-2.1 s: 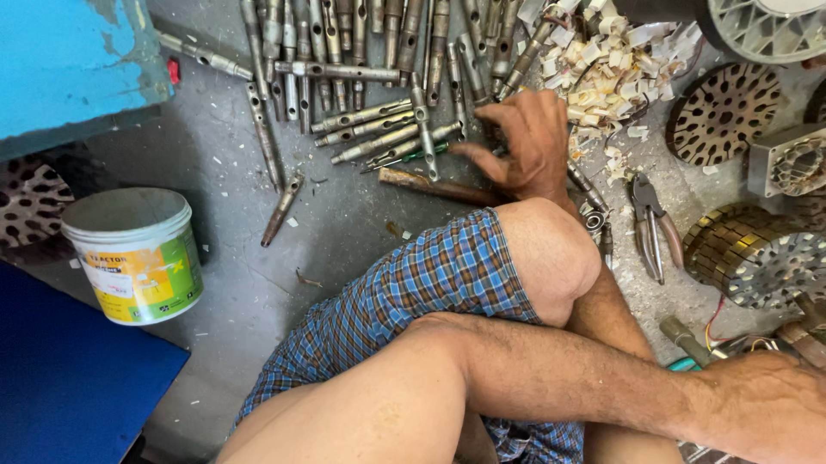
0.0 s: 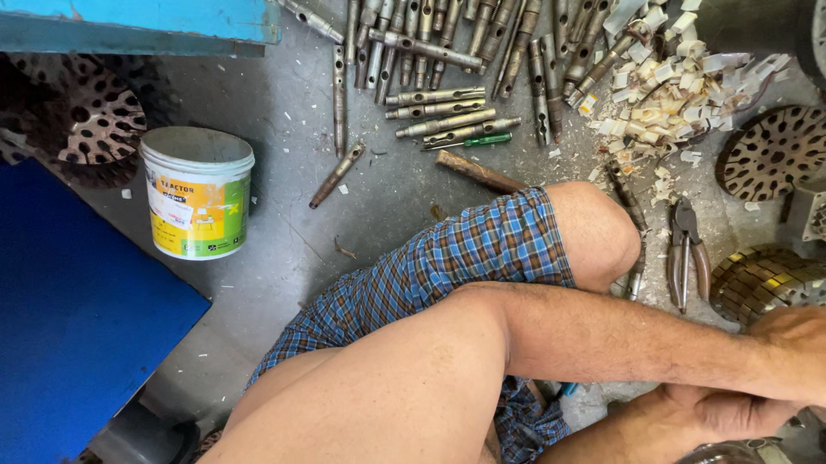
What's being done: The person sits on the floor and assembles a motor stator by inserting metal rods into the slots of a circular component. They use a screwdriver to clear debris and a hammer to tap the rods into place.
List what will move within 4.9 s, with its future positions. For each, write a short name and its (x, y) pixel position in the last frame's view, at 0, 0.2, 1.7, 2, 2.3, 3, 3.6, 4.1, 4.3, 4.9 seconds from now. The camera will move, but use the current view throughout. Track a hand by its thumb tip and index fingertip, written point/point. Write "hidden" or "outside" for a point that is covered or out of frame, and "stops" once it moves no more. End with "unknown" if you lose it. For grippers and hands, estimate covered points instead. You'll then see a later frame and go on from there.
bunch of short metal shafts: hidden hidden (662, 99) hidden hidden hidden (659, 377) (617, 414) (634, 404) (606, 383)
left hand: outside outside outside outside outside outside (718, 376)/(711, 360) (650, 359)/(652, 347) (655, 337)/(654, 327) (657, 339)/(687, 324)
right hand: (770, 373)/(780, 366) (762, 354)/(772, 348) (708, 123)/(710, 118) (783, 275)/(777, 270) (795, 303)/(786, 295) (812, 311)/(801, 291) (706, 388)/(717, 376) (649, 409)/(643, 400) (627, 395)/(632, 395) (605, 379)/(617, 369)

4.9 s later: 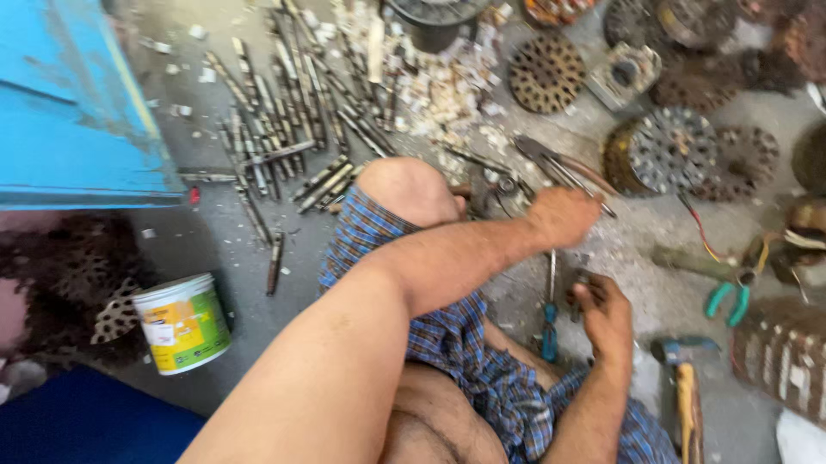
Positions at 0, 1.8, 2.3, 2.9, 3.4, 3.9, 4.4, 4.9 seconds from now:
bunch of short metal shafts: (582, 291) (615, 275) (629, 273) (645, 281) (614, 262) (614, 237) (616, 225) (621, 230)
steel shaft with stepped tip: hidden (378, 55) (628, 234) (625, 234) hidden hidden hidden hidden
left hand: (574, 224)/(588, 201) (370, 23)/(372, 23) (636, 221)/(640, 202) (626, 227)/(637, 222) (597, 257)/(590, 229) (641, 298)/(645, 271) (659, 288)/(664, 256) (670, 260)/(679, 229)
right hand: (576, 287)/(584, 276) (611, 258)/(609, 264) (626, 268)/(608, 254) (611, 272)/(619, 266) (595, 260)/(610, 260) (618, 256)/(617, 250) (619, 241)/(622, 233) (614, 233)/(638, 219)

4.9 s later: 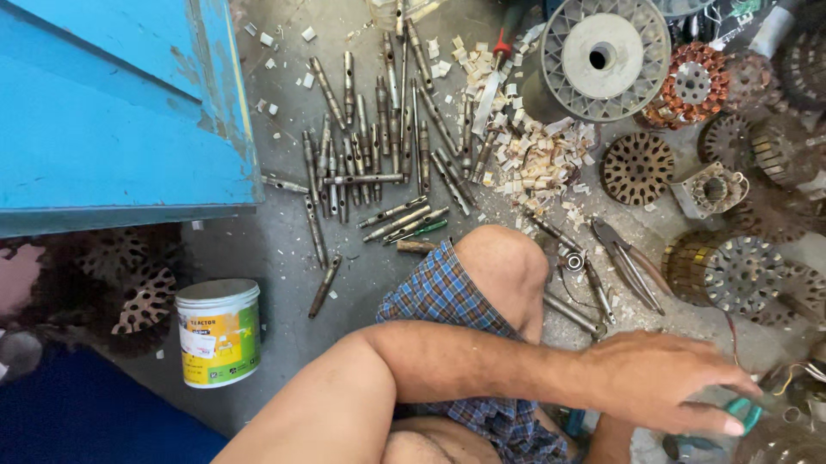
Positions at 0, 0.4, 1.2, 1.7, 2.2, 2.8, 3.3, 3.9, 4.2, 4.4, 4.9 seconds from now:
short rusty metal shaft: (324, 286) (324, 286) (324, 286) (324, 286) (324, 286) (324, 286) (324, 286) (324, 286) (321, 275) (319, 268) (314, 251)
long grey metal shaft: (316, 233) (316, 233) (316, 233) (316, 233) (316, 233) (316, 233) (316, 233) (316, 233) (316, 233) (316, 233) (301, 185)
shiny metal shaft with holes: (285, 186) (285, 186) (285, 186) (285, 186) (285, 186) (285, 186) (285, 186) (285, 186) (285, 186) (285, 186) (280, 169)
left hand: (737, 437)/(750, 400) (437, 147)/(430, 123) (395, 198)/(389, 178) (347, 153)/(339, 131) (322, 150)/(316, 131) (321, 155)/(310, 143) (329, 187)/(310, 157) (400, 264)/(406, 234) (366, 275)/(366, 245) (358, 281)/(358, 258) (321, 241)/(327, 219)
right hand: (656, 354)/(683, 344) (639, 351)/(691, 358) (646, 356)/(695, 367) (646, 356)/(696, 366) (640, 356)/(691, 363) stops

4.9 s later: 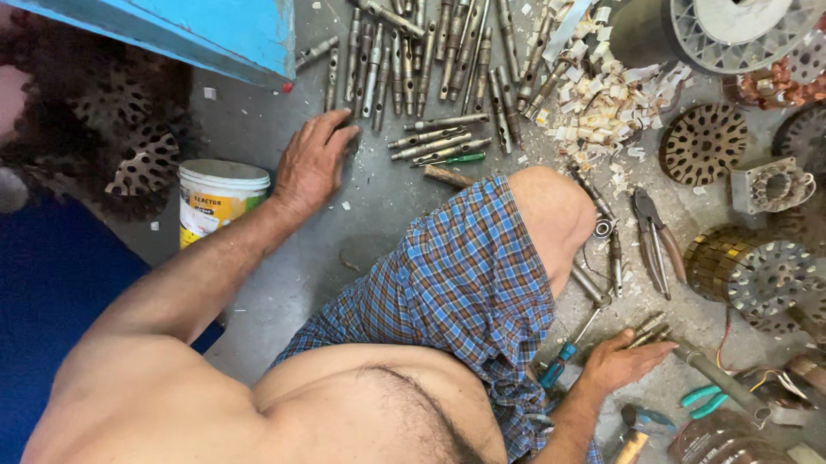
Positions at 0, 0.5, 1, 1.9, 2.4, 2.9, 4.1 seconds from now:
bunch of short metal shafts: (649, 331) (646, 330) (644, 334) (634, 341) (641, 338) (624, 339) (632, 361)
short rusty metal shaft: (336, 158) (331, 144) (338, 140) (332, 170) stops
long grey metal shaft: (332, 82) (328, 99) stops
shiny metal shaft with holes: (316, 53) (310, 70) stops
left hand: (343, 153)/(354, 129) (389, 170)/(407, 147) (400, 176)/(387, 161) (417, 209)/(437, 182) (430, 202)/(442, 189) (519, 335)/(548, 317) (578, 334)/(583, 324)
right hand: (631, 328)/(676, 344) (629, 327)/(672, 342) (627, 331)/(669, 349) (618, 337)/(660, 354) (621, 336)/(663, 352) (649, 365)/(684, 373) (602, 368)/(642, 373)

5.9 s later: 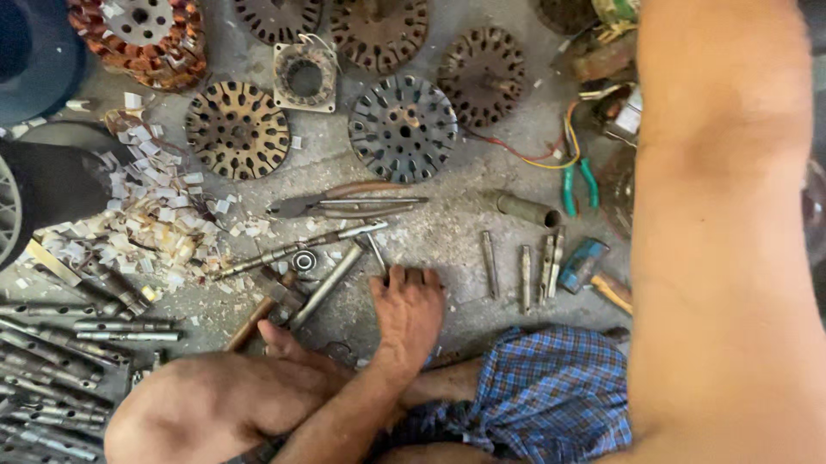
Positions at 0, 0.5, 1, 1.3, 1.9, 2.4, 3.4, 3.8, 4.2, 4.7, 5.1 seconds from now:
round rusty slotted stator core: hidden hidden outside (466, 282) outside outside outside outside (444, 423) (359, 349) (327, 298)
blue-handled screwdriver: (382, 264) (382, 264) (382, 264) (382, 264) (382, 264) (382, 264) (382, 264) (382, 264) (382, 264) (416, 317) (441, 306)
left hand: (438, 293)/(425, 281) (429, 303)/(422, 295) (427, 291)/(417, 291) (403, 282)/(426, 278) outside outside outside outside/(396, 461) (349, 403)/(437, 375) (304, 346)/(355, 288) (248, 295)/(299, 234)

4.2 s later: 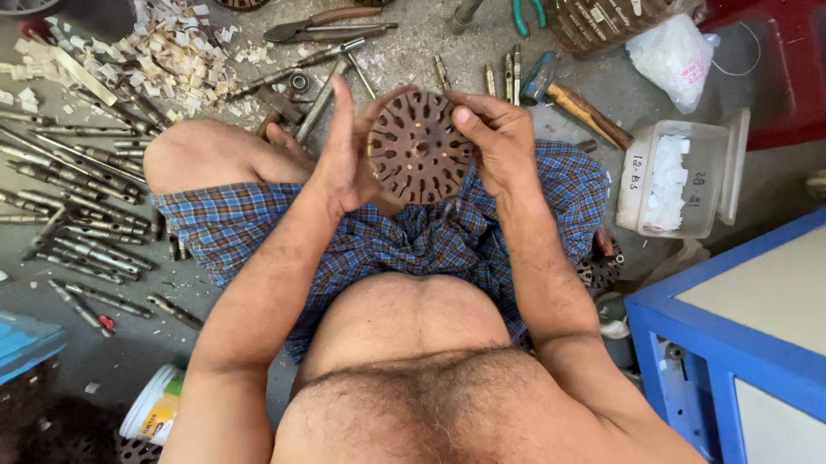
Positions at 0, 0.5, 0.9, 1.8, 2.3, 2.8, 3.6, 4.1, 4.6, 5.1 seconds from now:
round rusty slotted stator core: (419, 147) (344, 74) (314, 30) (307, 30) (306, 29) (305, 28) (304, 28) (289, 23) (278, 19) (274, 1)
blue-handled screwdriver: (366, 84) (397, 131) (418, 110) (405, 129) (405, 130) (403, 129) (401, 129) (401, 124) stops
left hand: (337, 91)/(412, 105) (296, 40)/(338, 27) outside outside outside outside outside (257, 1)/outside (265, 2)/outside (254, 14)/outside
right hand: (453, 115)/(451, 94) (403, 148)/(416, 109) (430, 135)/(422, 107) (439, 173)/(443, 142) (439, 175)/(444, 143) (439, 176)/(442, 142) (436, 177)/(439, 143) (440, 176)/(444, 139) (441, 177)/(442, 143) (436, 182)/(437, 146)

